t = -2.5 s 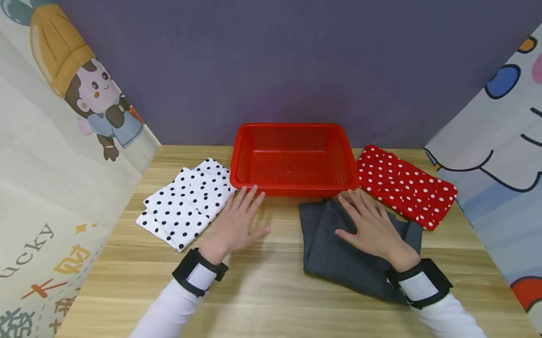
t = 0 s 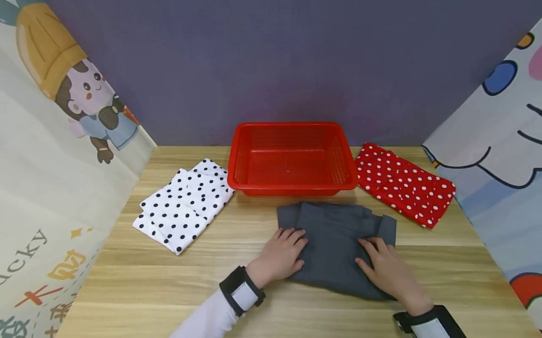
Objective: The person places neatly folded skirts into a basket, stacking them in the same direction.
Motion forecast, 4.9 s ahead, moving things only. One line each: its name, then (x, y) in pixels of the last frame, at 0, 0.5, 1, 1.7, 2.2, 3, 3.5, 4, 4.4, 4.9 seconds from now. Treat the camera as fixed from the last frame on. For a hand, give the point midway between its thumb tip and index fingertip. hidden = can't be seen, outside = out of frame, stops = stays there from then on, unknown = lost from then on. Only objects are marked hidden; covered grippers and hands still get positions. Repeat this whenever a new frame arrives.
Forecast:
dark gray folded skirt: (335, 248) (317, 247) (299, 244) (290, 242) (291, 242) (290, 242) (290, 242) (294, 244) (297, 245) (300, 236)
left hand: (308, 254) (290, 255) (272, 254) (261, 246) (252, 235) (255, 237) (259, 239) (259, 238) (261, 241) (262, 236)
right hand: (362, 255) (345, 251) (328, 248) (321, 245) (338, 237) (333, 238) (328, 238) (336, 236) (338, 243) (344, 235)

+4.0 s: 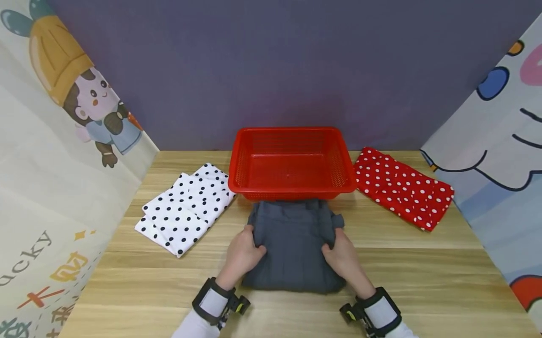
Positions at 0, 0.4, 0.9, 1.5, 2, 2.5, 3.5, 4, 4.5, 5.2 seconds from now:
dark gray folded skirt: (293, 246) (296, 247) (299, 237) (296, 218) (294, 195) (293, 178) (296, 146) (293, 151) (292, 158) (292, 164)
left hand: (259, 239) (261, 243) (261, 237) (258, 220) (257, 197) (257, 179) (266, 142) (266, 148) (268, 155) (268, 162)
right hand: (335, 238) (337, 244) (343, 236) (340, 218) (336, 193) (331, 174) (333, 139) (325, 143) (324, 152) (319, 157)

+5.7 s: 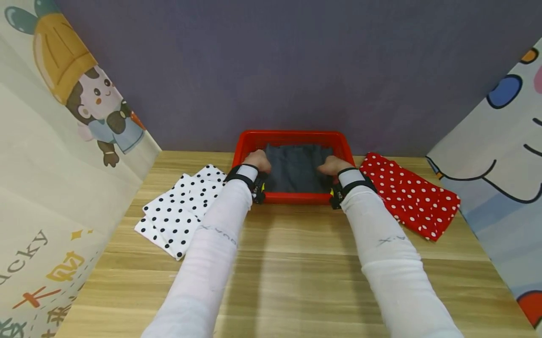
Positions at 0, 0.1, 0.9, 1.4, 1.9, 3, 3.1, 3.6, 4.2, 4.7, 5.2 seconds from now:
white folded skirt with black polka dots: (186, 211) (186, 211) (186, 211) (186, 211) (186, 211) (186, 211) (186, 211) (186, 213) (185, 216) (187, 226) (192, 240)
left hand: (269, 168) (268, 168) (271, 163) (273, 178) (269, 195) (233, 218) (226, 217) (195, 215) (190, 222) (184, 236) (186, 250)
right hand: (325, 167) (325, 165) (323, 164) (322, 182) (329, 202) (318, 233) (316, 235) (306, 241) (307, 239) (308, 239) (291, 245)

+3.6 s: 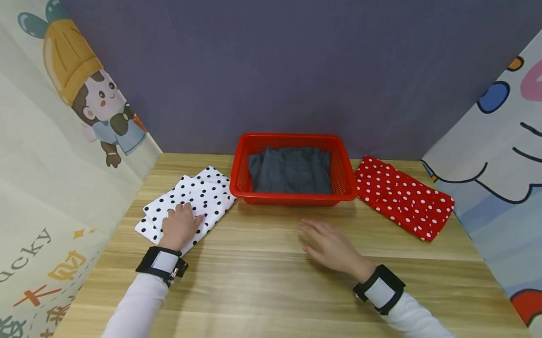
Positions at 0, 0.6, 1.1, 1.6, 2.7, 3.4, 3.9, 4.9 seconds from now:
white folded skirt with black polka dots: (186, 212) (185, 216) (187, 226) (192, 239) (222, 252) (235, 251) (253, 250) (276, 249)
left hand: (194, 214) (190, 221) (183, 235) (186, 249) (217, 263) (228, 259) (216, 257) (240, 257)
right hand: (303, 240) (304, 238) (305, 238) (289, 244) (262, 260) (274, 258) (291, 257) (313, 257)

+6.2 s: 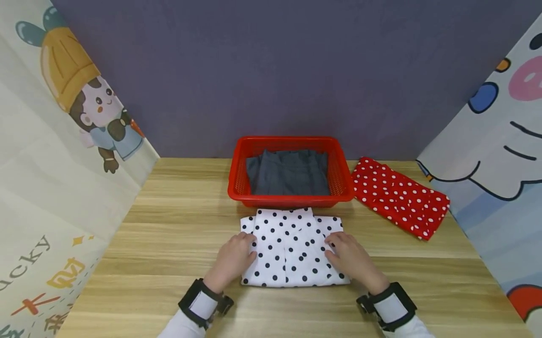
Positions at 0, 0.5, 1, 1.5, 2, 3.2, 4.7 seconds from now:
white folded skirt with black polka dots: (293, 249) (294, 249) (294, 249) (294, 249) (294, 248) (294, 254) (294, 227)
left hand: (258, 249) (254, 240) (251, 237) (252, 241) (251, 239) (252, 243) (250, 219)
right hand: (329, 250) (338, 236) (340, 236) (340, 240) (340, 239) (339, 242) (341, 218)

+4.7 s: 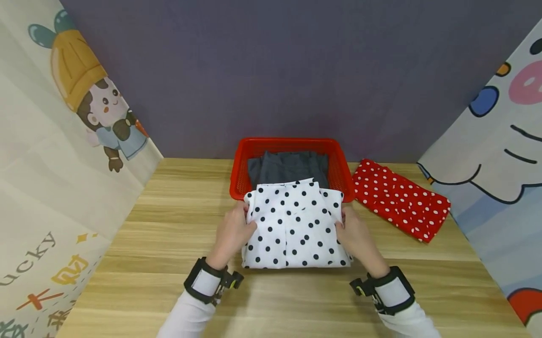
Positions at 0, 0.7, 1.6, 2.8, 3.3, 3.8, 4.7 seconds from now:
white folded skirt with black polka dots: (295, 226) (294, 201) (296, 176) (294, 163) (293, 168) (293, 171) (292, 177)
left hand: (251, 218) (251, 191) (256, 166) (259, 151) (260, 157) (261, 161) (260, 172)
right hand: (342, 218) (339, 193) (341, 166) (336, 157) (333, 161) (329, 164) (324, 174)

